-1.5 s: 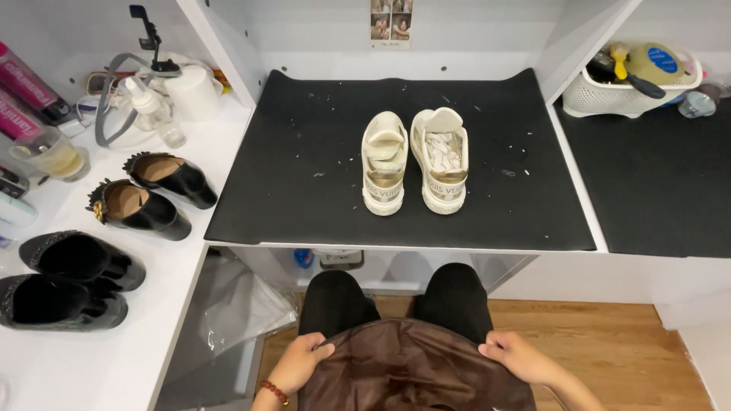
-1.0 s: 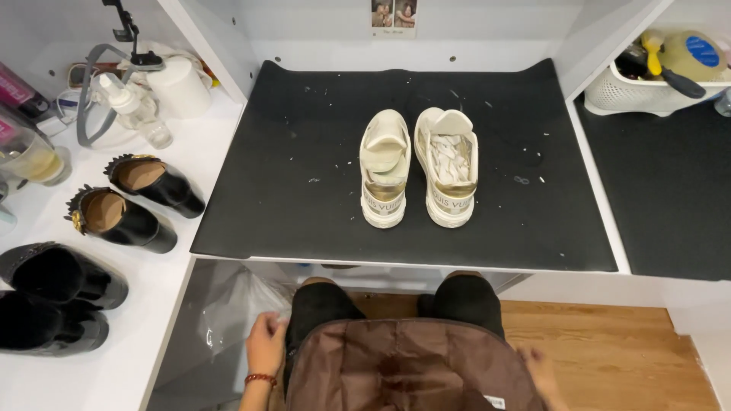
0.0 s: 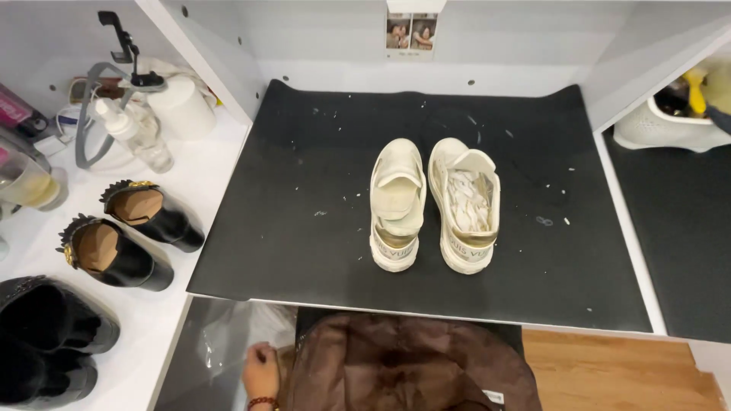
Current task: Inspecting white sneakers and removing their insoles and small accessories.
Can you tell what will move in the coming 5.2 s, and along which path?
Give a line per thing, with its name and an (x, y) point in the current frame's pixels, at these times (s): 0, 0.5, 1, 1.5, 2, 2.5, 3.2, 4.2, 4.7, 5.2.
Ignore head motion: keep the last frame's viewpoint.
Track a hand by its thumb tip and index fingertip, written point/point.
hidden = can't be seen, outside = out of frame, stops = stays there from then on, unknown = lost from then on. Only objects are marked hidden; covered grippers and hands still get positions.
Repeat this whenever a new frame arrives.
white sneaker: (396, 203) (400, 208) (389, 215) (392, 215) (401, 213) (377, 208) (410, 204) (398, 200) (313, 188) (306, 190)
white sneaker: (464, 204) (464, 204) (472, 222) (465, 228) (458, 221) (484, 205) (488, 195) (488, 195) (476, 188) (474, 189)
bundle of white shoelaces: (468, 200) (468, 200) (479, 219) (468, 220) (459, 213) (504, 209) (503, 202) (503, 202) (499, 210) (495, 218)
white insole: (395, 199) (398, 211) (374, 210) (382, 209) (400, 211) (368, 178) (421, 169) (398, 193) (292, 172) (278, 182)
white insole: (400, 225) (403, 238) (373, 234) (384, 234) (405, 236) (368, 196) (426, 185) (403, 214) (295, 189) (281, 202)
left hand: (273, 349)/(268, 350) (423, 266)/(369, 199) (389, 256)/(363, 211) (405, 263)/(372, 205) (416, 268)/(378, 210) (376, 242)/(343, 194) (434, 235)/(394, 200) (413, 243)/(373, 198) (322, 218)/(281, 189) (302, 228)/(263, 190)
right hand: (536, 408)/(535, 406) (471, 270)/(502, 215) (464, 258)/(495, 238) (448, 266)/(481, 243) (444, 262)/(471, 236) (516, 244)/(534, 206) (434, 245)/(436, 214) (425, 267)/(425, 218) (466, 213)/(484, 182) (485, 206)/(485, 190)

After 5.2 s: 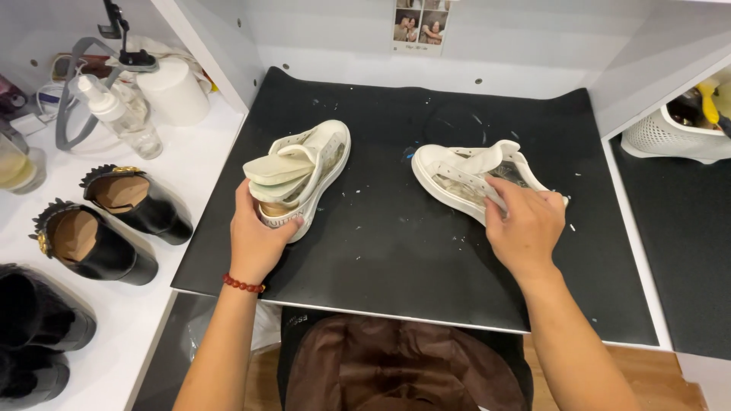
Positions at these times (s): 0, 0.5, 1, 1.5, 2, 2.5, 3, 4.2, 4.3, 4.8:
white sneaker: (304, 177) (332, 185) stops
white sneaker: (477, 180) (460, 211) (462, 225) (455, 218) (467, 219) stops
bundle of white shoelaces: (499, 210) (494, 218) (489, 233) (514, 212) (538, 192) outside hidden outside stops
white insole: (275, 169) (281, 169) (281, 169) (281, 169) (281, 169) (281, 169) (281, 169) (289, 119) (349, 152) (423, 211)
white insole: (278, 190) (281, 193) (281, 193) (281, 193) (281, 193) (281, 193) hidden hidden hidden (394, 193)
left hand: (299, 217)/(259, 176) (320, 254)/(287, 240) (403, 252)/(401, 189) (402, 243)/(404, 190) (406, 245)/(407, 191) (407, 248)/(409, 188) (328, 218)/(316, 188) (273, 239)/(233, 238) (333, 266)/(303, 271) (398, 299)/(402, 303)
right hand: (487, 199)/(488, 182) (469, 241)/(466, 239) (464, 259)/(460, 256) (471, 229)/(467, 212) (549, 199)/(534, 178) outside unknown

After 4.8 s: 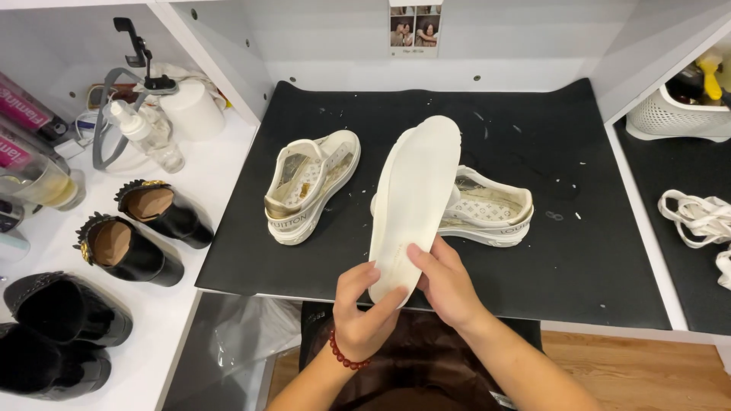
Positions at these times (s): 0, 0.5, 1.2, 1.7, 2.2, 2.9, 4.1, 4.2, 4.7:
white sneaker: (480, 210) (480, 210) (480, 210) (480, 210) (480, 210) (480, 210) (439, 204) stops
white insole: (418, 205) (475, 216) (432, 245) (494, 249) (549, 239) (540, 207) (530, 192) (533, 194) (474, 190)
white insole: (386, 188) (377, 213) (286, 207) (259, 212) stops
left hand: (395, 289)/(396, 290) (381, 283)/(376, 285) (286, 274)/(288, 271) (239, 257)/(230, 252) (255, 234)/(220, 204) (320, 253)/(311, 246) (399, 187)/(403, 159) stops
right hand: (414, 247)/(399, 229) (439, 248)/(441, 229) (449, 264)/(444, 241) (500, 259)/(484, 240) (523, 279)/(539, 228) (509, 244)/(534, 193) (519, 225)/(514, 179) (521, 219)/(509, 178) (458, 210)/(470, 201)

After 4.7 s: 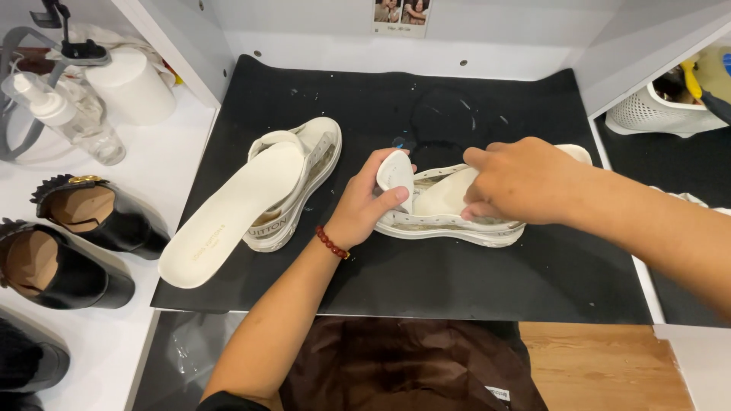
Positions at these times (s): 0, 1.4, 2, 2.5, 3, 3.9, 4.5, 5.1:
white sneaker: (440, 208) (450, 208) (451, 210) (457, 211) (462, 209) (462, 210) (447, 209) (442, 211)
white insole: (474, 188) (496, 201) (492, 204) (498, 213) (498, 217) (491, 218) hidden hidden
left hand: (406, 190)/(405, 154) (399, 246)/(404, 162) (400, 245)/(406, 164) (400, 247)/(413, 164) (401, 242)/(422, 169) (399, 242)/(423, 174) (394, 249)/(405, 183) (392, 249)/(403, 186)
right hand: (468, 217)/(477, 205) (502, 225)/(480, 178) (522, 222)/(516, 196) (525, 220)/(507, 177) (513, 214)/(511, 194) (508, 207)/(510, 195) (477, 226)/(473, 216) (472, 226)/(468, 224)

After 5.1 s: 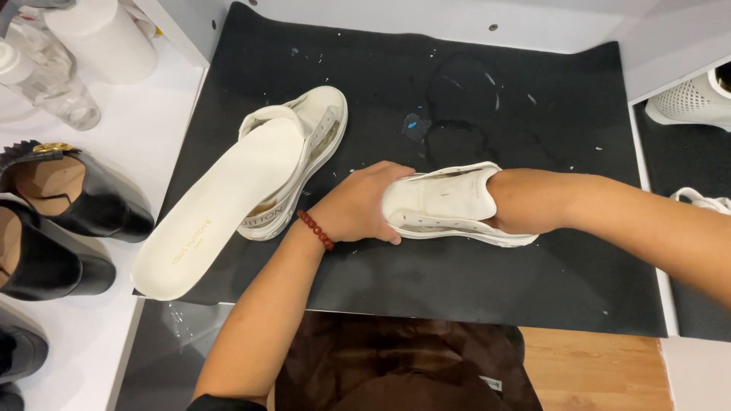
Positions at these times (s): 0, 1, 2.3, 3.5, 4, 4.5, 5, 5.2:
white sneaker: (455, 205) (451, 209) (451, 190) (482, 201) (478, 206) (466, 202) stops
left hand: (396, 244)/(413, 174) (414, 179)/(394, 123) (418, 168)/(424, 140) (439, 211)/(436, 134) (442, 225)/(436, 135) (426, 184)/(435, 140) (433, 189)/(430, 142) (441, 196)/(433, 141)
right hand: (486, 222)/(480, 219) (490, 253)/(475, 234) (484, 293)/(461, 268) (463, 244)/(461, 199) (455, 242)/(453, 233) (453, 219)/(445, 182) (447, 184)/(447, 135) (443, 169)/(442, 128)

